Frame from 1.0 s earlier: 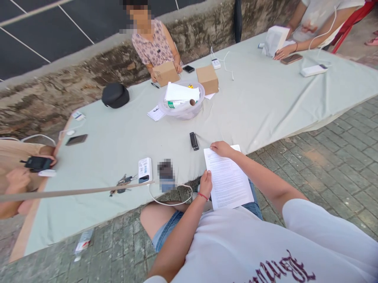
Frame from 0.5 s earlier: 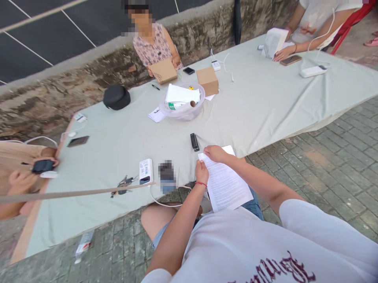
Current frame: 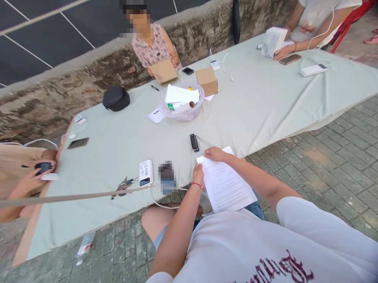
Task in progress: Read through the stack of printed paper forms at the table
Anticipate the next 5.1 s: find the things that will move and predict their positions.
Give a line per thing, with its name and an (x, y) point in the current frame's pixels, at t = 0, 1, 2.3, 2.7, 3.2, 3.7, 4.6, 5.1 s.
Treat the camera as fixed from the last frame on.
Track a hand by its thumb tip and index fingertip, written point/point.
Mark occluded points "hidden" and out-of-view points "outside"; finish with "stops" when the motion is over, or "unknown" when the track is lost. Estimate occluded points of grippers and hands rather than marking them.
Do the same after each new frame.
stack of printed paper forms: (227, 181) (220, 170) (221, 183) (221, 182) (216, 181) stops
left hand: (201, 161)/(203, 164) (202, 172)/(203, 178) (203, 184)/(204, 191) (206, 186)/(208, 184) (214, 196)/(216, 191) (216, 199)/(219, 195) stops
right hand: (205, 155)/(205, 157) (202, 145)/(202, 148) (190, 150)/(188, 145) (192, 150)/(189, 146) stops

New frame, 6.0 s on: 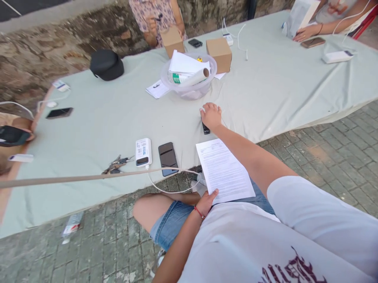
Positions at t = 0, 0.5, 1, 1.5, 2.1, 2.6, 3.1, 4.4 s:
stack of printed paper forms: (224, 171) (221, 166) (214, 162) (223, 164) (222, 164) (225, 164) (224, 164) (229, 163)
left hand: (219, 189)/(221, 188) (217, 188)/(221, 184) (205, 185)/(210, 181) (207, 187)/(211, 183) (212, 193)/(211, 184) (203, 184)/(212, 181) (213, 191)/(215, 185) (211, 190)/(214, 184)
right hand: (201, 109)/(202, 108) (256, 165)/(253, 167) (230, 162)/(229, 159) (242, 162)/(242, 158) (241, 164)/(241, 158) (242, 167)/(241, 163) (240, 166)/(239, 162) (254, 156)/(254, 152)

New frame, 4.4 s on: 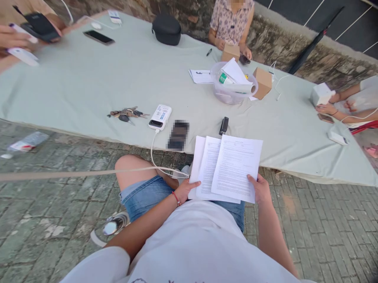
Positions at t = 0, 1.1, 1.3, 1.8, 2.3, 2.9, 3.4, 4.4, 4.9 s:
stack of printed paper forms: (226, 169) (220, 171) (219, 171) (222, 171) (221, 169) (215, 169) (218, 169) (232, 130) (224, 132)
left hand: (202, 182)/(203, 180) (199, 176)/(201, 178) (199, 178)/(201, 177) (201, 180)/(201, 178) (203, 182)/(202, 179) (203, 185)/(203, 178) (208, 190)/(210, 180) (222, 138)/(218, 124) (222, 139)/(218, 127)
right hand: (250, 174)/(250, 172) (238, 175)/(236, 173) (237, 174)/(237, 171) (243, 176)/(243, 173) (241, 172)/(240, 171) (233, 172)/(237, 170) (232, 172)/(233, 165) (245, 140)/(241, 133) (236, 142)/(234, 135)

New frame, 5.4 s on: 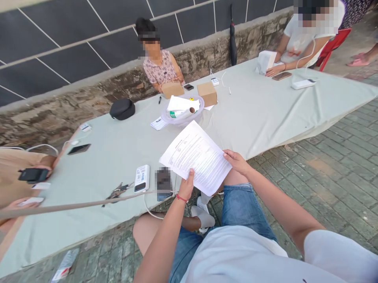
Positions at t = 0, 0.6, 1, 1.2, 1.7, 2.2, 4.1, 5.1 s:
stack of printed paper forms: (197, 157) (215, 177) (220, 183) (220, 181) (221, 172) (222, 173) (223, 187) (216, 196)
left hand: (193, 169)/(192, 163) (195, 174)/(196, 175) (200, 173)/(200, 173) (200, 172)/(200, 172) (202, 172)/(202, 173) (202, 172)/(202, 175) (205, 187)/(205, 190) (203, 206)/(208, 202)
right hand: (222, 154)/(218, 155) (235, 175)/(233, 179) (236, 175)/(234, 179) (237, 174)/(234, 177) (238, 170)/(237, 174) (240, 170)/(238, 174) (194, 155)/(193, 148) (230, 158)/(230, 160)

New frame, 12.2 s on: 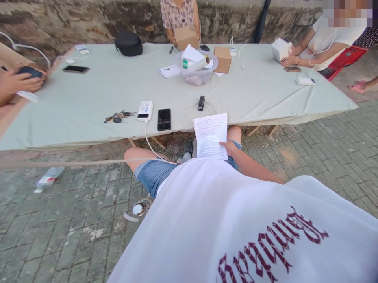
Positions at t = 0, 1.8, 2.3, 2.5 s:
stack of printed paper forms: (211, 138) (215, 134) (213, 123) (215, 126)
right hand: (217, 142)/(218, 139) (221, 141)/(222, 137) (219, 131)/(218, 128) (220, 132)/(220, 129)

